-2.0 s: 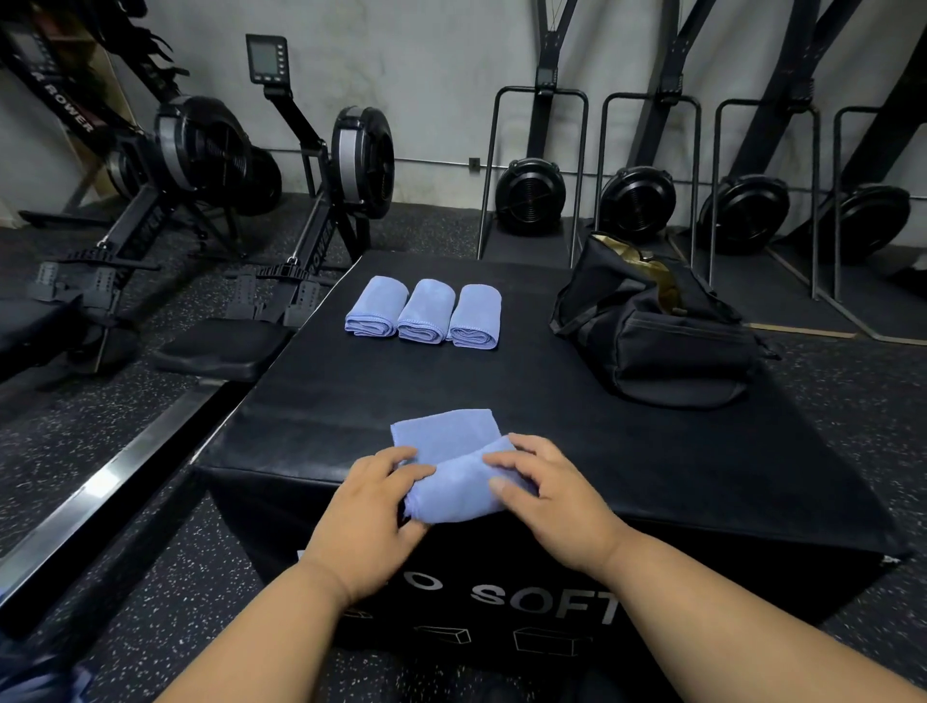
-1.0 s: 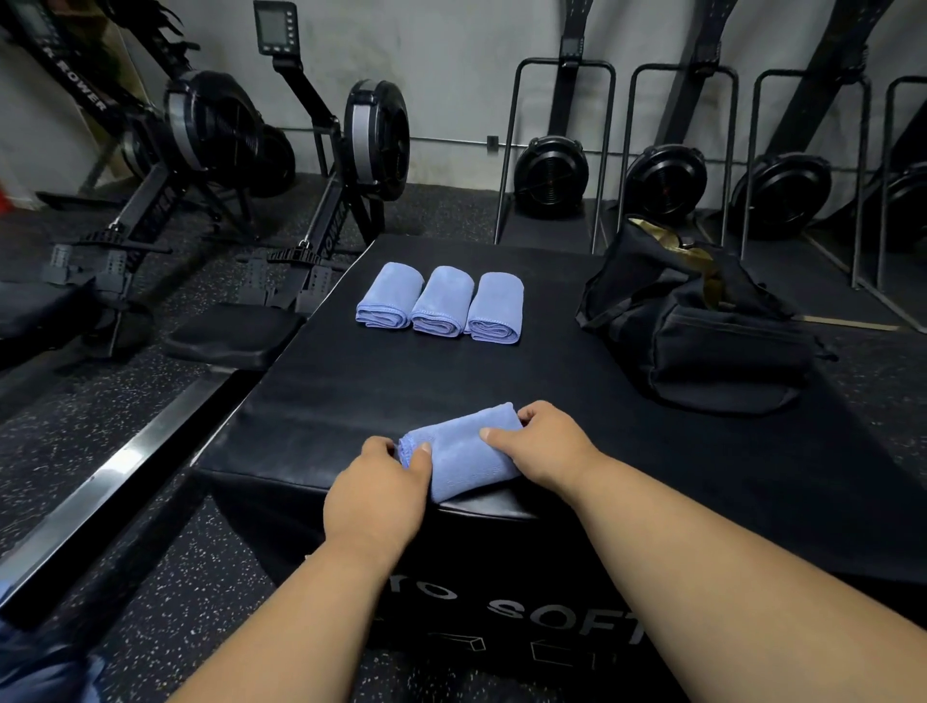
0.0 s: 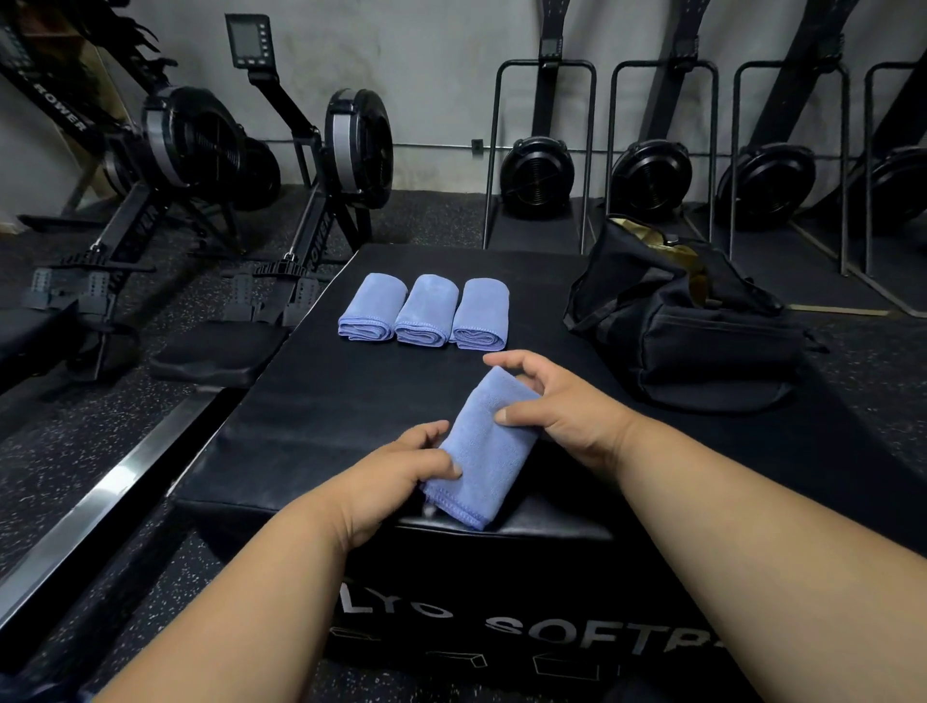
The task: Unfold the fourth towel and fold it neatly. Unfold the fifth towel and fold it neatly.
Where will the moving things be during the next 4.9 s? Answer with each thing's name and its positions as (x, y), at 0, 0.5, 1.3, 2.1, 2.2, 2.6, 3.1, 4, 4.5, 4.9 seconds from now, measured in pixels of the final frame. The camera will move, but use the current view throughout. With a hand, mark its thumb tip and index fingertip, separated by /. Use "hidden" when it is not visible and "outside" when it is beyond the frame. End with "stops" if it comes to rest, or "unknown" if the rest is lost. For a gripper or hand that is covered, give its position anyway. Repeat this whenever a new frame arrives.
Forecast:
light blue folded towel: (482, 448) (480, 396) (367, 258) (371, 283) stops
left hand: (461, 474)/(464, 438) (465, 414)/(473, 420) (342, 406)/(330, 396) (338, 404)/(330, 397) (339, 404)/(331, 396) (339, 403)/(329, 398) (335, 409)/(326, 404) outside outside outside
right hand: (497, 420)/(483, 366) (482, 384)/(497, 366) (361, 258)/(374, 259) (374, 281)/(399, 276) (374, 275)/(396, 260) (364, 293)/(372, 267) (328, 335)/(338, 305) (24, 620)/(33, 579) (38, 613)/(48, 584) (31, 618)/(43, 591)

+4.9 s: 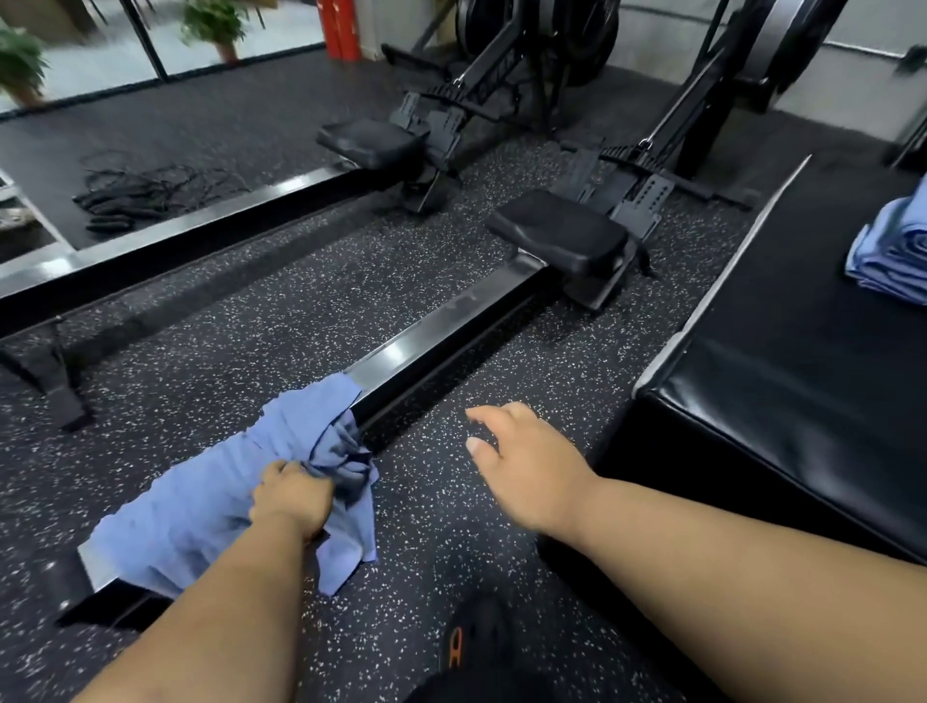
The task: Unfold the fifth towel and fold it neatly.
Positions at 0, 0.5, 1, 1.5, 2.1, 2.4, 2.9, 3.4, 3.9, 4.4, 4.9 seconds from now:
light blue towel with logo: (322, 457) (381, 503) hidden hidden hidden hidden hidden hidden hidden hidden hidden
left hand: (322, 479)/(304, 481) (378, 457)/(457, 458) unknown
right hand: (474, 435)/(470, 408) (537, 464)/(547, 398) outside unknown

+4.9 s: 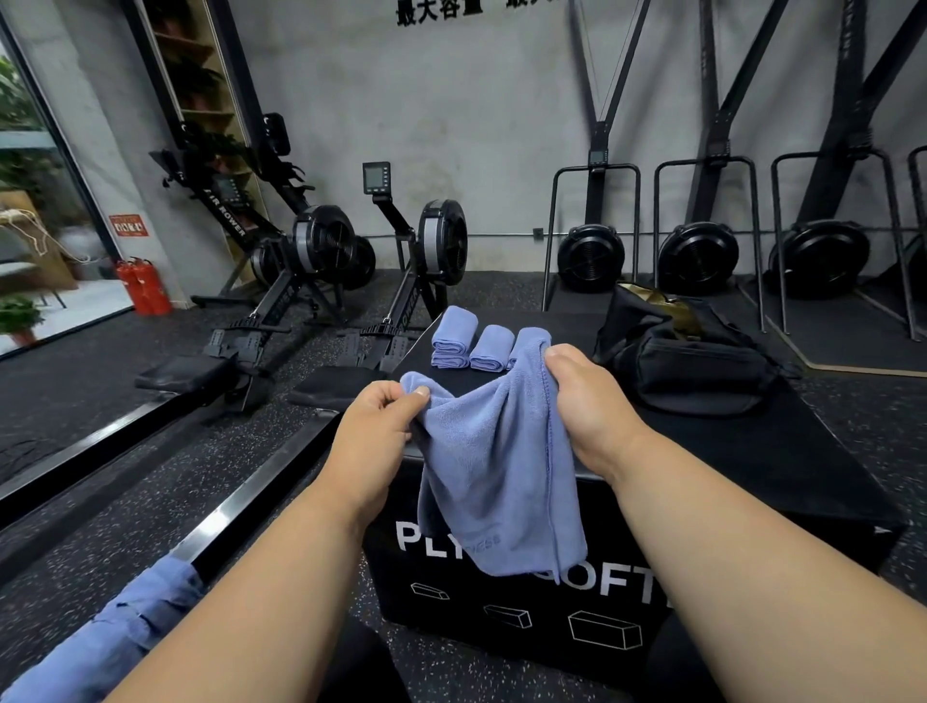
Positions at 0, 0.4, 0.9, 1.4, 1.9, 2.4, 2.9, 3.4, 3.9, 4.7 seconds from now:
light blue towel with logo: (500, 464) (486, 500) (490, 479) (504, 482) (483, 462) (476, 480) (461, 499) (491, 487) (506, 505) (518, 413)
left hand: (424, 387)/(416, 401) (420, 414)/(415, 402) (406, 418)/(387, 437) (414, 457)/(426, 460) (408, 422)/(414, 421) (369, 440)/(366, 421) (361, 428)/(366, 440) (403, 454)/(397, 439) (405, 443)/(411, 445) (426, 339)/(423, 328)
right hand: (543, 356)/(539, 375) (536, 413)/(520, 388) (544, 366)/(529, 366) (552, 371)/(548, 374) (551, 385)/(539, 388) (556, 393)/(537, 385) (550, 400)/(550, 380) (580, 391)/(568, 383) (598, 392)/(570, 379) (620, 314)/(620, 297)

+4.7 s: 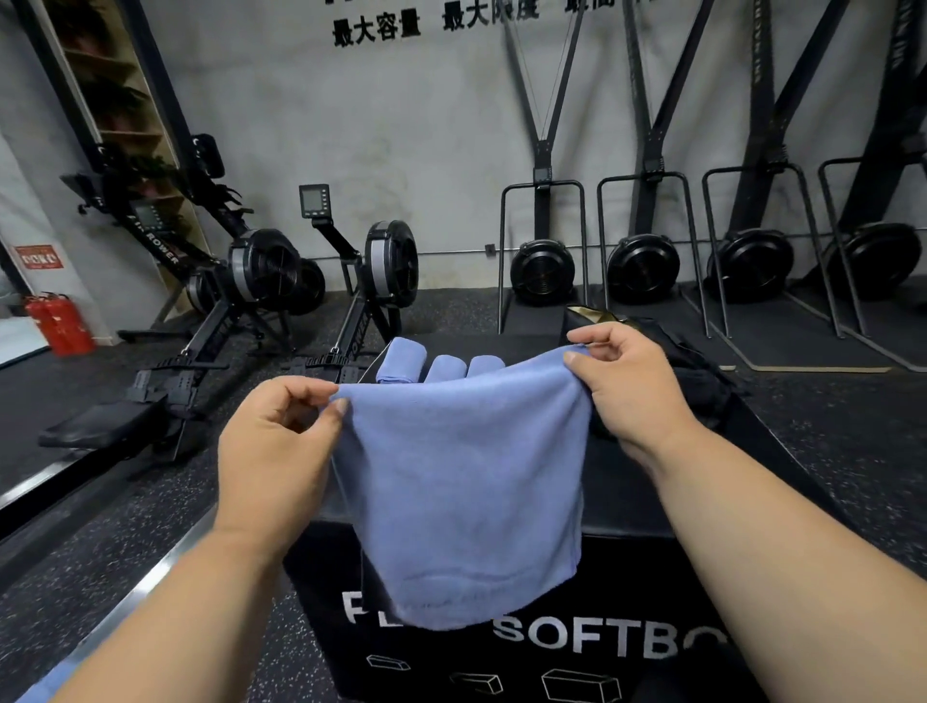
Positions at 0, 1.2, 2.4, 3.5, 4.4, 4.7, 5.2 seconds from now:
light blue towel with logo: (461, 486) (463, 487) (480, 491) (483, 508) (488, 503) (486, 501) (487, 509)
left hand: (345, 403)/(338, 393) (397, 538)/(395, 559) (444, 556)/(452, 562) (424, 579)/(432, 587) (433, 578)/(446, 582) (403, 568)/(415, 567) (400, 572)/(404, 566)
right hand: (569, 356)/(568, 337) (539, 517)/(560, 519) (576, 512)/(591, 515) (572, 512)/(575, 516) (587, 485)/(589, 491) (588, 507)/(594, 508) (597, 530)/(600, 530)

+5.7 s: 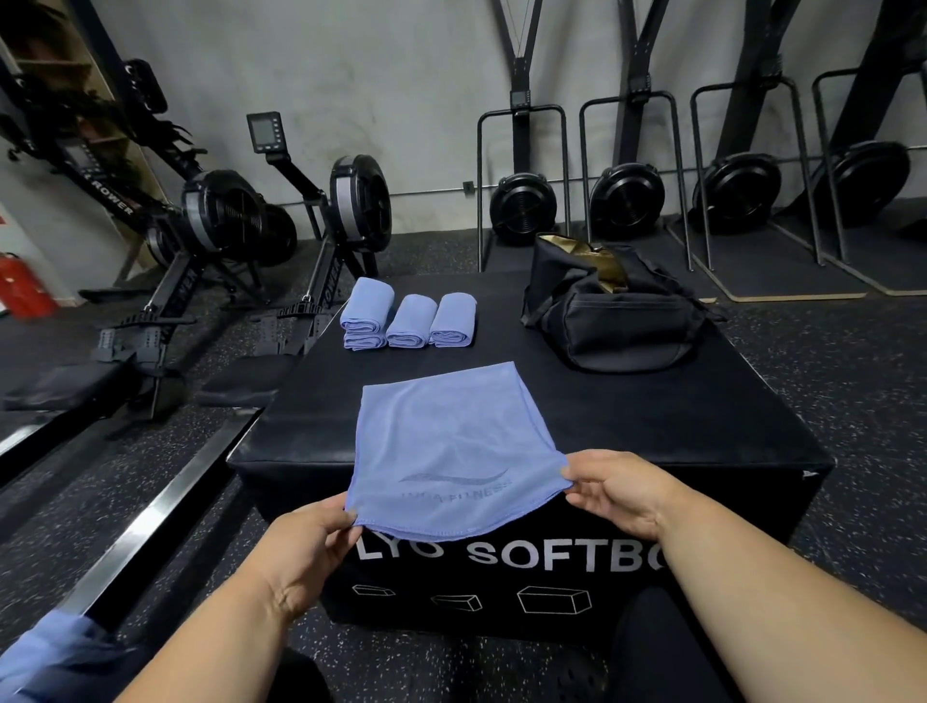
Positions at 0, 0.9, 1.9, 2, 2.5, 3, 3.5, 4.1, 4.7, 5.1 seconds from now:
light blue towel with logo: (452, 449) (447, 456) (419, 454) (417, 451) (400, 453) (380, 473) (369, 479) (362, 480) (322, 476) (323, 475)
left hand: (361, 522)/(378, 493) (340, 547)/(343, 513) (413, 504)/(394, 472) (395, 501)/(386, 474) (381, 505)/(372, 479) (337, 493)/(326, 481) (295, 495)/(277, 479) (274, 489)/(259, 475) (228, 477)/(219, 458) (229, 462)/(220, 443)
right hand: (559, 473)/(550, 467) (555, 476)/(556, 458) (410, 492)/(415, 477) (405, 489)/(410, 474) (430, 469)/(405, 454) (400, 484)/(386, 460) (516, 446)/(505, 440) (505, 455)/(499, 461) (418, 395)/(413, 401) (381, 412)/(371, 412)

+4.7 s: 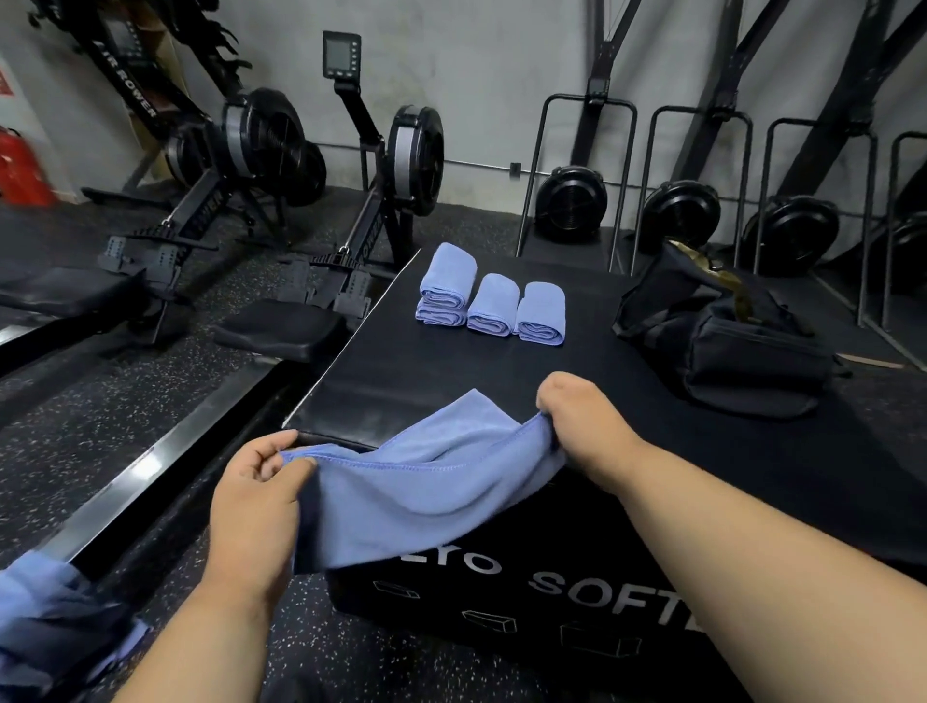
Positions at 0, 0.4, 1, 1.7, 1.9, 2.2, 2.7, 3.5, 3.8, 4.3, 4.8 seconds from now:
light blue towel with logo: (427, 481) (412, 473) (433, 463) (444, 458) stops
left hand: (311, 459)/(304, 434) (311, 440)/(304, 415) (327, 430)/(329, 404) (334, 419)/(336, 395) (336, 415)/(338, 393) (343, 413)/(347, 390) (348, 411)/(349, 388) (342, 410)/(344, 385) stops
right hand: (548, 403)/(548, 411) (477, 408)/(460, 404) (528, 439)/(502, 429) (538, 400)/(545, 417) (536, 404)/(537, 416) (529, 433)/(523, 424) (507, 423)/(531, 416) (477, 404)/(456, 392) (483, 409)/(486, 402) (523, 410)/(522, 409) (538, 425)/(547, 420)

